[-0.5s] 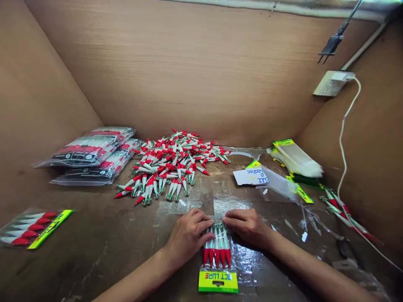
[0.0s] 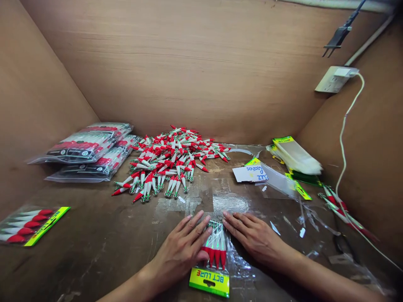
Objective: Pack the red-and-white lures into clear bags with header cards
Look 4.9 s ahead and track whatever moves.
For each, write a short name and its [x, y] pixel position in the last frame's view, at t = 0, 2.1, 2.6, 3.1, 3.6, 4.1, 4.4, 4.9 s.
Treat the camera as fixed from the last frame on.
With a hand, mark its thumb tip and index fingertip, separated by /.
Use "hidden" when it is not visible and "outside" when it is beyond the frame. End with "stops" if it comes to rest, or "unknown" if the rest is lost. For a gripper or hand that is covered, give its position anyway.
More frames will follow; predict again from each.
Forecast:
filled lure bag with yellow header: [213, 258] [45, 208] stops
white cardboard sleeve with blue lettering: [249, 174] [249, 174] [216, 188] [202, 209] [205, 213] [203, 214] [203, 214] [201, 210]
red-and-white lure: hidden hidden hidden [224, 146] [228, 158] [229, 176] [228, 179] [214, 207]
right hand: [242, 237]/[223, 223] [262, 193]/[256, 174] [215, 204]/[221, 165] [228, 149]/[222, 145] [230, 156]/[224, 159] [235, 184]/[229, 181] [231, 189]/[230, 184] [223, 208]/[219, 209]

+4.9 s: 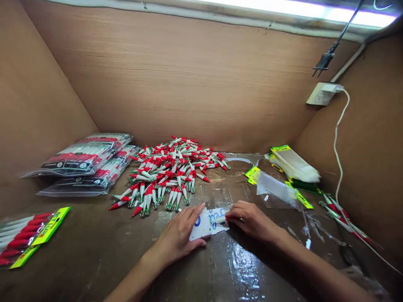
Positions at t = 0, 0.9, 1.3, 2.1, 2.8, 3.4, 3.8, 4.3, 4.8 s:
red-and-white lure: [219, 219] [212, 235] stops
red-and-white lure: hidden [217, 152] [224, 155] [228, 167] [225, 171] [230, 208] [225, 216] [218, 220] [213, 229]
left hand: [203, 242]/[207, 205] [200, 251]/[208, 209] [200, 251]/[208, 209] [201, 251]/[209, 211] [200, 254]/[207, 210] [197, 242]/[204, 208] stops
right hand: [228, 221]/[224, 221] [216, 149]/[218, 149] [228, 157]/[224, 156] [230, 166]/[229, 165] [231, 167]/[230, 168] [238, 201]/[235, 213] [235, 209]/[238, 227] [224, 222]/[222, 220] [218, 207]/[215, 206]

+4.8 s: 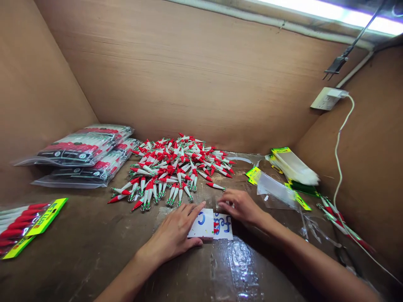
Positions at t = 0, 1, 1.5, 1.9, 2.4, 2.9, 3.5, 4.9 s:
red-and-white lure: [215, 186] [225, 195] [224, 209] [220, 214] [215, 219] [215, 224] stops
red-and-white lure: hidden hidden hidden hidden hidden [228, 160] [229, 169] [202, 192]
red-and-white lure: hidden hidden hidden hidden hidden hidden [223, 175] [195, 201]
left hand: [200, 240]/[206, 204] [200, 240]/[206, 204] [200, 241]/[206, 204] [200, 241]/[206, 205] [198, 241]/[206, 204] [197, 243]/[205, 205] [202, 245]/[204, 201] [200, 212]/[197, 209]
right hand: [220, 204]/[216, 204] [236, 191]/[231, 200] [231, 207]/[228, 210] [227, 216]/[223, 216] [217, 222]/[213, 220] [228, 159]/[229, 158] [232, 172]/[233, 171] [204, 205]/[204, 200]

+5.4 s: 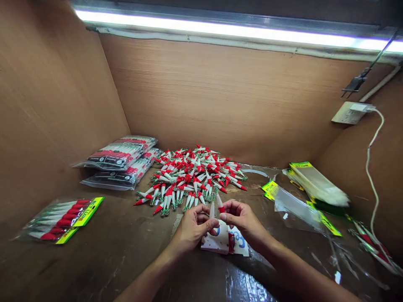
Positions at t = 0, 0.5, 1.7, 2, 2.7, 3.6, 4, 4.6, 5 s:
red-and-white lure: [220, 202] [221, 202] [243, 228] [235, 228] stops
red-and-white lure: [212, 211] [210, 210] [190, 213] [190, 213] [190, 213] [247, 198] [247, 205] [246, 221] [238, 227]
left hand: [220, 221]/[214, 217] [218, 219]/[214, 215] [213, 253]/[222, 218] [215, 256]/[224, 220] [220, 272]/[231, 227] [214, 260]/[225, 220] [214, 254]/[225, 219] stops
right hand: [221, 215]/[220, 211] [221, 214]/[217, 211] [254, 231]/[249, 230] [239, 230]/[235, 229] [196, 208]/[185, 207] [258, 200]/[254, 196] [261, 202]/[253, 212] [254, 217]/[253, 224] [243, 228]/[245, 230]

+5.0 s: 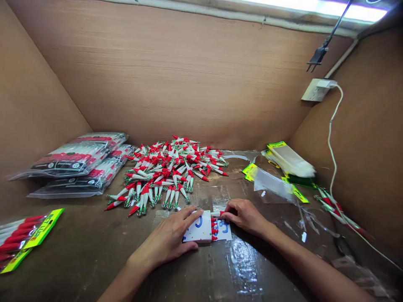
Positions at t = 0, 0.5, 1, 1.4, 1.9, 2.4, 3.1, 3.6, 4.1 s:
white cardboard sleeve with blue lettering: [205, 227] [208, 225] [211, 227] [211, 227] [211, 227] [211, 227] [230, 242] [228, 248] [237, 228]
clear bag with yellow header card: hidden hidden [263, 176] [255, 174] [205, 232] [203, 229] [195, 198] [209, 216] [206, 230]
left hand: [193, 245]/[202, 212] [199, 239]/[211, 220] [201, 238]/[209, 213] [200, 233]/[206, 207] [219, 228]/[217, 224] [209, 213]/[207, 225] [188, 211]/[184, 212] [198, 221]/[198, 224] [197, 225]/[196, 231]
right hand: [222, 214]/[225, 216] [216, 216]/[212, 215] [268, 184]/[267, 183] [267, 182]/[266, 185] [229, 212]/[220, 199] [228, 203]/[225, 194] [247, 246]/[221, 221] [215, 228]/[211, 228] [225, 279]/[220, 246]

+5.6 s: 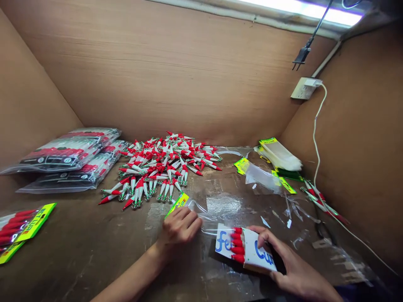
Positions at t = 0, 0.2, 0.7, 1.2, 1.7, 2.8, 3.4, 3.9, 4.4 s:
white cardboard sleeve with blue lettering: [247, 247] [248, 245] [253, 244] [249, 241] [253, 247] [248, 243] [239, 239] [235, 238] [228, 238]
clear bag with yellow header card: [192, 211] [195, 214] [200, 216] [198, 218] [196, 224] [192, 226] [189, 227] [191, 223] [190, 219]
left hand: [199, 220]/[197, 226] [203, 225]/[201, 230] [207, 233]/[205, 232] [216, 255]/[215, 231] [222, 250]/[221, 245] [211, 237]/[215, 239] [216, 247]/[218, 248] [218, 246]/[223, 242] [220, 244]/[228, 235]
right hand: [270, 268]/[265, 251] [273, 267]/[263, 249] [278, 269]/[269, 247] [276, 267]/[265, 250] [280, 273]/[268, 255] [269, 268]/[264, 251] [264, 263]/[254, 247] [260, 263]/[246, 245] [245, 262]/[233, 217]

